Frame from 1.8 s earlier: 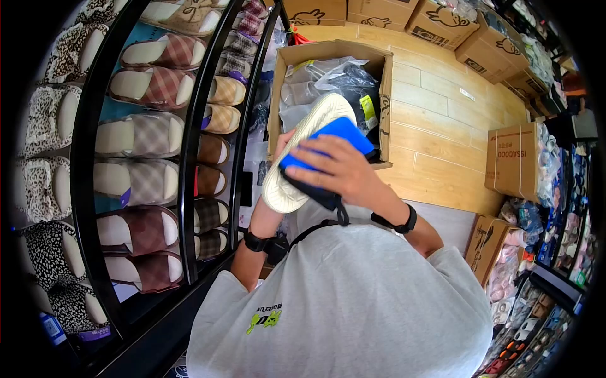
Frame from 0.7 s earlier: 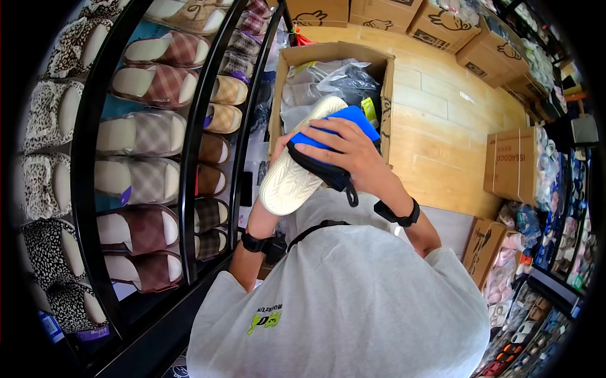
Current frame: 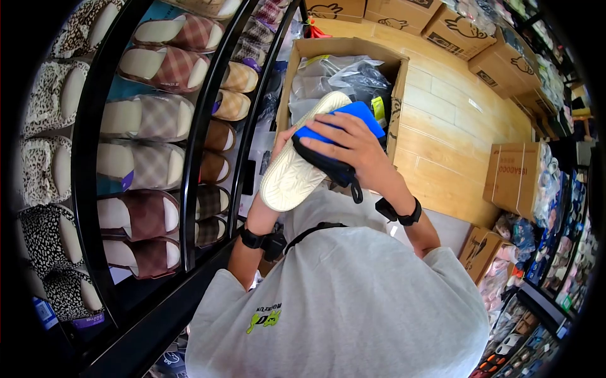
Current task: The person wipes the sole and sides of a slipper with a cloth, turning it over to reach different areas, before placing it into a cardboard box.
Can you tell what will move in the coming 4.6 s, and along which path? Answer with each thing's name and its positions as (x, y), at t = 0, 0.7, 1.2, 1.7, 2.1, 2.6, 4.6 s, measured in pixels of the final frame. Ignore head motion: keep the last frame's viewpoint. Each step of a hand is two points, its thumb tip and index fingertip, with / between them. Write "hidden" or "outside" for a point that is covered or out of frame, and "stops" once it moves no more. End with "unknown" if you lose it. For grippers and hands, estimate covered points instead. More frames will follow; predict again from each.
cream slipper: (301, 152) (295, 158) (304, 152) (300, 148) (301, 148) (302, 151) (311, 162)
blue and black cleaning cloth pad: (338, 141) (329, 143) (340, 145) (324, 158) (321, 159) (320, 161) (326, 176)
left hand: (293, 135)/(307, 125) (301, 151)/(295, 130) (290, 137)/(303, 125) (289, 131)/(303, 123) (300, 144)/(295, 123) (294, 144)/(299, 128) (298, 144)/(314, 138)
right hand: (333, 160)/(303, 142) (320, 165)/(294, 144) (331, 163)/(304, 140) (322, 177)/(291, 165) (317, 178)/(286, 164) (318, 181)/(286, 167) (315, 193)/(291, 184)

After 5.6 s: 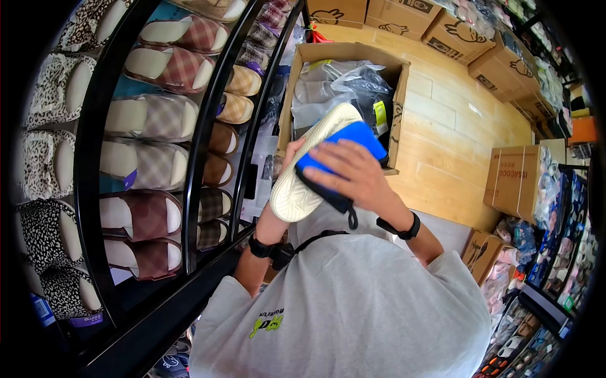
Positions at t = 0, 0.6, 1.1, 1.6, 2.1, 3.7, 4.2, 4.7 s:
blue and black cleaning cloth pad: (341, 163) (346, 155) (327, 166) (343, 145) (347, 147) (333, 155) (332, 169) (324, 178)
left hand: (298, 139)/(320, 135) (301, 132)/(323, 128) (299, 143)/(307, 129) (298, 130)/(319, 126) (303, 143)/(313, 126) (293, 146)/(309, 138) (300, 148)/(308, 134) (293, 140)/(314, 138)
right hand: (330, 182)/(308, 168) (336, 171)/(314, 154) (323, 185)/(294, 176) (336, 158)/(313, 137) (332, 160)/(314, 135) (319, 170)/(300, 149) (322, 187)/(299, 173) (318, 196)/(291, 187)

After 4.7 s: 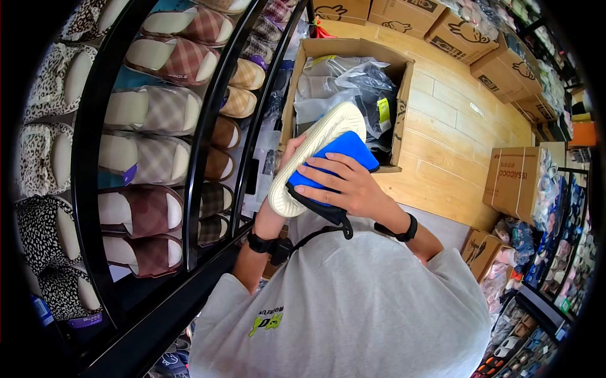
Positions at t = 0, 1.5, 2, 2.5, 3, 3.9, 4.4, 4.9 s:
blue and black cleaning cloth pad: (331, 175) (338, 169) (351, 155) (358, 150) (343, 166) (356, 155) (351, 158) (345, 164)
left hand: (300, 135)/(320, 134) (305, 148)/(315, 131) (305, 138)/(326, 133) (315, 152)/(321, 128) (311, 151)/(318, 128) (302, 131)/(326, 128) (313, 150)/(315, 127) (305, 141)/(316, 126)
right hand: (324, 193)/(298, 183) (332, 185)/(305, 175) (344, 167)/(322, 147) (345, 163)/(329, 136) (334, 181)/(311, 162) (345, 166)/(326, 141) (337, 175)/(319, 150) (338, 178)/(313, 162)

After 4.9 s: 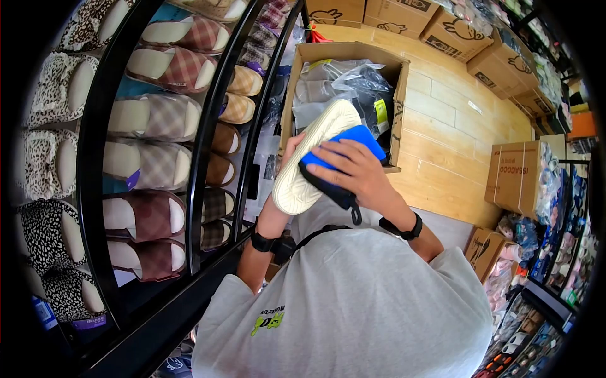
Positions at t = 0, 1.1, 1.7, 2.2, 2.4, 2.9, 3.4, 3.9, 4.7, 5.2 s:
cream slipper: (312, 156) (310, 158) (312, 157) (314, 151) (312, 151) (318, 148) (299, 142) (282, 121) (267, 123) (281, 138)
blue and black cleaning cloth pad: (342, 164) (336, 167) (354, 146) (345, 153) (348, 145) (368, 125) (339, 115) (322, 95) (297, 96) (317, 123)
left hand: (302, 143)/(313, 129) (310, 156)/(306, 134) (305, 139)/(317, 128) (314, 146)/(309, 125) (306, 137)/(314, 125) (312, 129)/(326, 119) (289, 124)/(306, 115) (287, 121)/(289, 97) (271, 113)/(268, 95) (280, 144)/(285, 115)
right hand: (336, 179)/(310, 163) (331, 183)/(303, 172) (339, 159)/(323, 130) (334, 170)/(310, 156) (341, 160)/(317, 143) (357, 137)/(342, 111) (336, 133)/(311, 110) (316, 116)/(291, 91) (296, 116)/(265, 98) (317, 141)/(285, 121)

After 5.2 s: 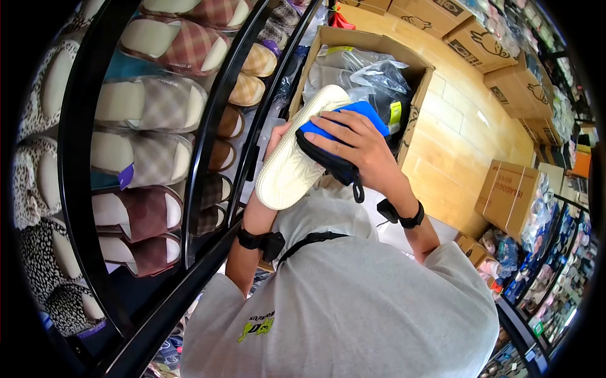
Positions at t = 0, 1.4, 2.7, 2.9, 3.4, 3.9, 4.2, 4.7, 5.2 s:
cream slipper: (298, 147) (303, 152) (297, 169) (302, 164) (310, 168) (313, 170) (314, 167) (315, 158) (315, 155)
blue and black cleaning cloth pad: (342, 140) (315, 171) (343, 156) (328, 178) (333, 184) (346, 176) (357, 166) (345, 174) (346, 175)
left hand: (298, 159)/(305, 118) (287, 130)/(307, 130) (284, 137)/(312, 137) (286, 139)/(311, 139) (301, 154)/(316, 139) (309, 159)/(321, 143) (312, 154)/(323, 138) (309, 148)/(316, 133) (319, 152)/(316, 130)
right hand: (337, 156)/(307, 133) (308, 193)/(279, 189) (328, 168)/(308, 146) (315, 188)/(295, 177) (327, 192)/(303, 180) (338, 184)/(318, 166) (344, 171)/(333, 145) (333, 184)/(317, 163) (337, 184)/(317, 165)

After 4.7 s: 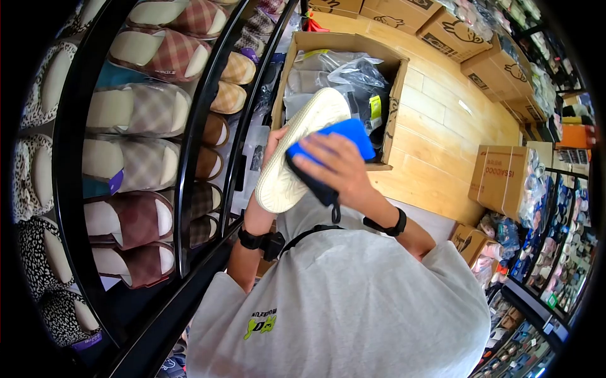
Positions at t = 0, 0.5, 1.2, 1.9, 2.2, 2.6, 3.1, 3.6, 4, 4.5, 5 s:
cream slipper: (298, 149) (299, 146) (308, 144) (312, 140) (304, 143) (307, 144) (303, 145) (304, 146) (308, 144) (315, 141) (317, 141)
blue and black cleaning cloth pad: (329, 159) (330, 159) (340, 154) (329, 167) (342, 149) (325, 167) (324, 166) (324, 171) (336, 172) (350, 165) (350, 168)
left hand: (291, 140)/(297, 126) (302, 143)/(297, 122) (312, 143)/(304, 120) (302, 127)/(309, 115) (310, 139)/(303, 119) (301, 132)/(305, 119) (299, 138)/(295, 119) (300, 140)/(297, 121) (302, 138)/(303, 117) (316, 136)/(307, 113) (317, 136)/(308, 113)
right hand: (319, 171)/(300, 149) (323, 171)/(301, 151) (330, 171)/(308, 153) (321, 181)/(299, 164) (332, 165)/(309, 147) (323, 182)/(296, 173) (321, 179)/(294, 169) (320, 185)/(295, 176) (331, 180)/(308, 167) (342, 175)/(320, 162) (343, 176)/(324, 156)

